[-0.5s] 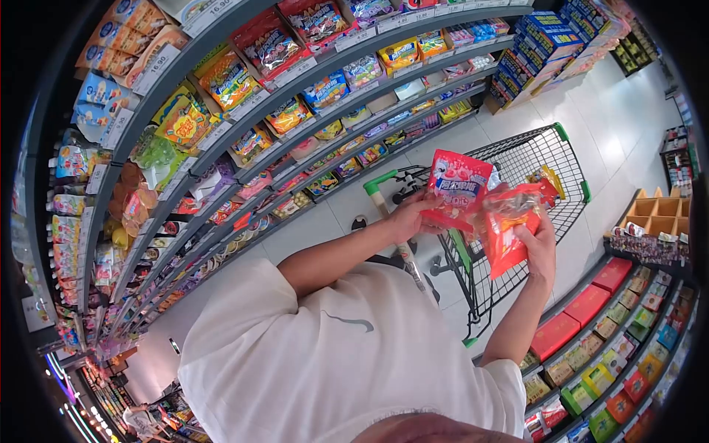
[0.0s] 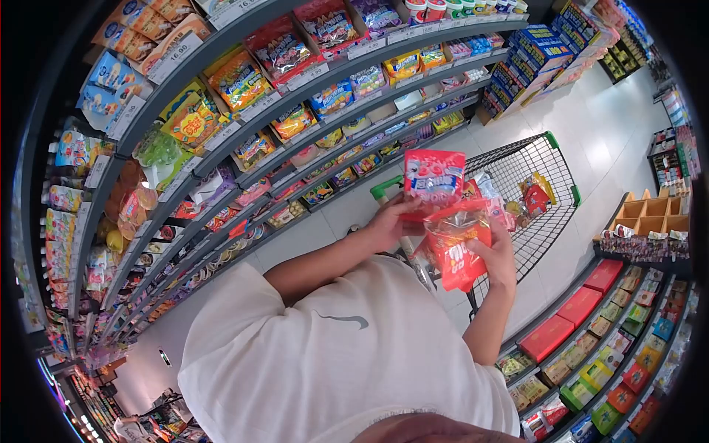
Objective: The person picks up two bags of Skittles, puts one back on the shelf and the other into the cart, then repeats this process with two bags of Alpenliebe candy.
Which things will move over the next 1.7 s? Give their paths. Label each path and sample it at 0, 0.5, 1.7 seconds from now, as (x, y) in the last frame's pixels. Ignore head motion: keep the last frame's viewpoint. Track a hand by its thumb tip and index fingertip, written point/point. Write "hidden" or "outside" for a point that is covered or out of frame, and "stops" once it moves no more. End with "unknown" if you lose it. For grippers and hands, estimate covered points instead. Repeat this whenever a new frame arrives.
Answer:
pink Alpenliebe candy bag: (433, 184) (381, 112) (357, 50)
orange-red candy bag: (459, 244) (461, 228) (461, 226)
left hand: (417, 197)/(422, 195) (369, 135)/(369, 126) (353, 61)/(357, 61)
right hand: (466, 241)/(473, 219) (473, 246)/(467, 235) (472, 246)/(465, 238)

